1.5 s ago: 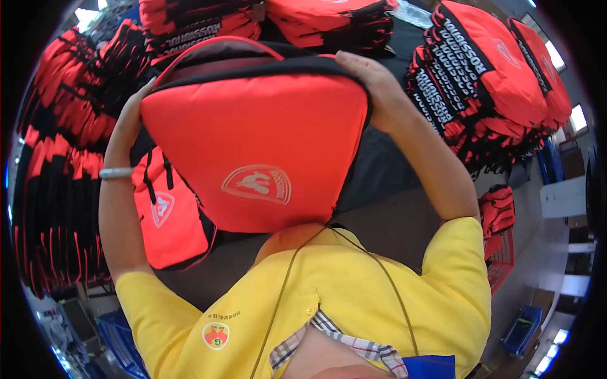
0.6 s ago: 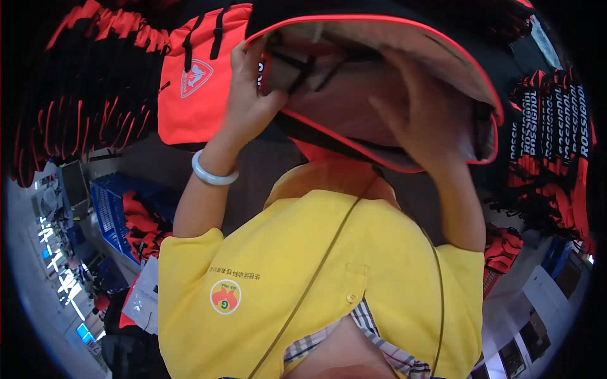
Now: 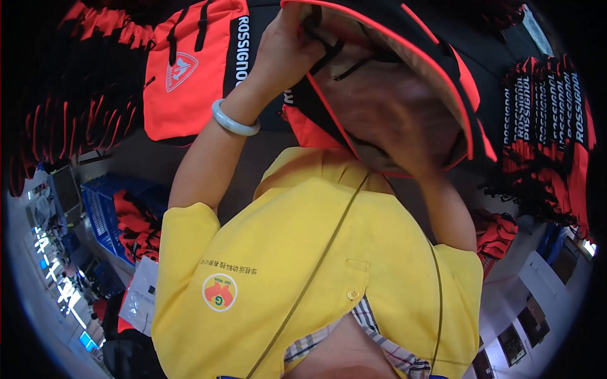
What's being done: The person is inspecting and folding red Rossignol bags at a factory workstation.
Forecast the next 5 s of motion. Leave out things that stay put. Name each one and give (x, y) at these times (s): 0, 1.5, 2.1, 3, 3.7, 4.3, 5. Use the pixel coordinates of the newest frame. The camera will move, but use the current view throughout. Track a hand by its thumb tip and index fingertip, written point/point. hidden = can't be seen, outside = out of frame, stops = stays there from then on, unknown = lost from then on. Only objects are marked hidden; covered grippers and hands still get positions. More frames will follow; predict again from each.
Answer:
red Rossignol backpack with HERO side print: (389, 90) (414, 105) (388, 96) (438, 40) (365, 78) (376, 109) (318, 89)
left hand: (316, 48)/(314, 3) (339, 115)/(348, 66) (340, 51)/(318, 14) unknown
right hand: (371, 117)/(365, 103) (369, 132)/(376, 133) (369, 99)/(376, 82) unknown

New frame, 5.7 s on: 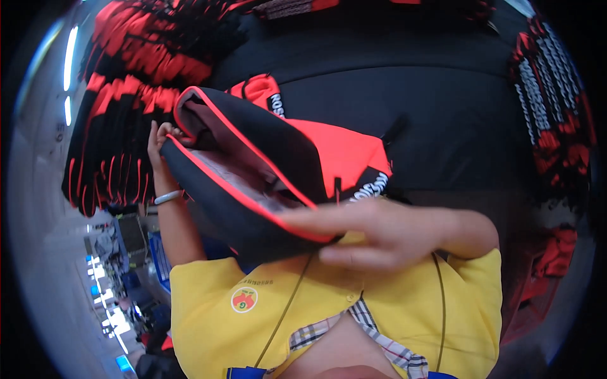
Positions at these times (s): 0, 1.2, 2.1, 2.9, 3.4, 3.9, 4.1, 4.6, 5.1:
red Rossignol backpack with HERO side print: (270, 175) (375, 127) (424, 125) (354, 79) (347, 93) (305, 128) (315, 144) (330, 134) (365, 158)
left hand: (152, 121)/(169, 130) (255, 210)/(237, 167) (345, 131)/(345, 95) (326, 72)/(282, 38) (246, 51)/(264, 39) (275, 96)/(269, 104) (286, 104)/(283, 107) (323, 136)/(313, 131) (367, 186)/(379, 162)
right hand: (330, 260)/(286, 214) (541, 138)/(534, 126) (542, 141)/(530, 131) (479, 16)/(444, 20) (467, 10)/(466, 6) (311, 167)/(306, 154) (318, 181)/(313, 172) (353, 179)/(344, 152) (366, 76)/(376, 67)

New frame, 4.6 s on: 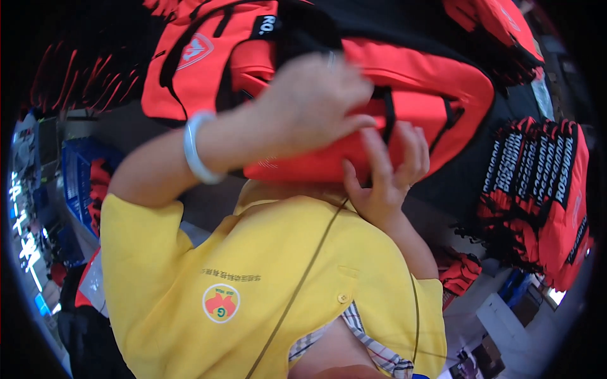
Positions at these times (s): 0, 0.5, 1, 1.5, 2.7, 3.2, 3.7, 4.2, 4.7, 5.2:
red Rossignol backpack with HERO side print: (360, 104) (372, 143) (363, 158) (379, 160) (380, 161) (391, 164) (393, 152) (451, 133) (411, 138) (404, 149)
left hand: (352, 102)/(344, 90) (360, 171)/(382, 153) (359, 208)/(380, 191) (381, 213)/(404, 189) (398, 221)/(413, 206) (400, 205)/(416, 198) (401, 48)/(418, 59) outside (388, 93)/(397, 115) (387, 100)/(399, 119)
right hand: (354, 161)/(371, 133) (419, 68)/(428, 65) (405, 113)/(422, 114) (409, 126)/(418, 119) (418, 138)/(426, 144) (439, 151)/(447, 156) (488, 198)/(504, 179) (506, 159)/(500, 147) (464, 138)/(452, 126) (459, 147)/(447, 134)

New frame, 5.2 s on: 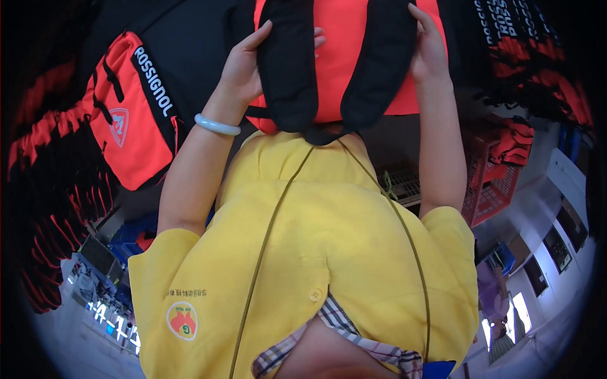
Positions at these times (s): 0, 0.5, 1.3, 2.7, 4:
red Rossignol backpack with HERO side print: (341, 52) (336, 49) (301, 31) (285, 43) (284, 38)
left hand: (271, 21)/(311, 25) (228, 117)/(242, 102) (217, 136)/(207, 130) (297, 151)/(304, 150) (229, 91)/(248, 97)
right hand: (415, 6)/outside (403, 131)/(403, 132) (370, 114)/(382, 102) (364, 91)/(339, 84) (378, 105)/(363, 98)

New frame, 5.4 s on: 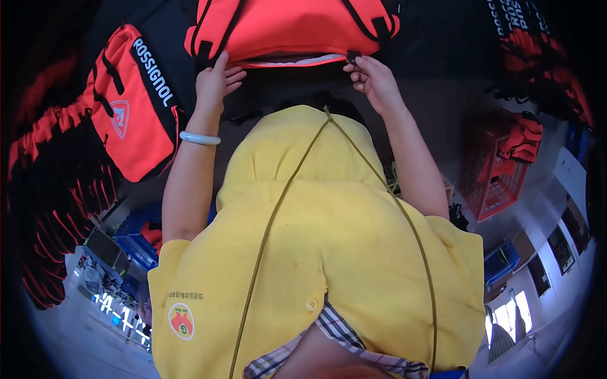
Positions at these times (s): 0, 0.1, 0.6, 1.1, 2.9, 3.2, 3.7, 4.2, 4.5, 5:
red Rossignol backpack with HERO side print: (294, 21) (297, 19) (305, 25) (306, 23) (263, 31) (253, 21) hidden hidden hidden hidden
left hand: (227, 53)/(232, 66) (222, 56)/(229, 65) (226, 65)/(241, 78) (246, 103)/(248, 117) (243, 100)/(236, 87) (199, 87)/(200, 85) unknown
right hand: (361, 57)/(352, 62) (359, 61)/(352, 63) (385, 96)/(377, 93) (394, 103)/(391, 102) (395, 74)/(401, 70) (366, 64)/(369, 57) (569, 291)/(574, 277) unknown

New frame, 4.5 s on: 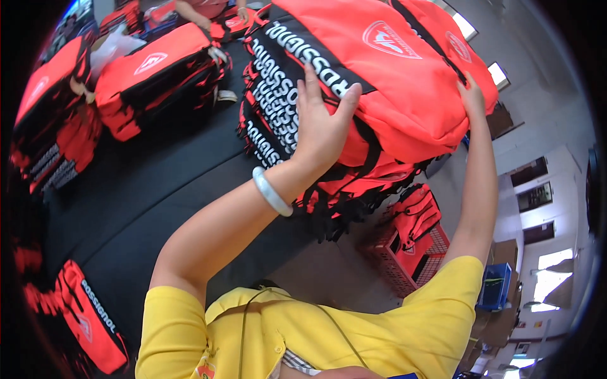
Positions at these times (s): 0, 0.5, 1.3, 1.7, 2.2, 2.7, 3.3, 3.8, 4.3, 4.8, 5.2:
red Rossignol backpack with HERO side print: (379, 66) (382, 68) (223, 149) (223, 149) (223, 149) (223, 149) (223, 149) (223, 149) (223, 149) (223, 149) hidden
red Rossignol backpack with black straps: (90, 317) (90, 317) (94, 311) (93, 309) (109, 307) (81, 325) (67, 313) (74, 319) (87, 324) (89, 327) (92, 328)
left hand: (364, 93)/(311, 68) (350, 93)/(319, 71) (107, 354)/(106, 367) (109, 347)/(113, 347) (134, 352)/(138, 355) (78, 356)/(72, 344) unknown
right hand: (455, 80)/(463, 73) (433, 84)/(442, 79) (303, 167)/(295, 143) (151, 327)/(143, 314) (162, 317)/(165, 313) (87, 301)/(70, 283) (70, 291)/(74, 283) (104, 298)/(115, 307) (103, 330)/(111, 333) (129, 360)/(130, 358) (117, 326)/(115, 322)

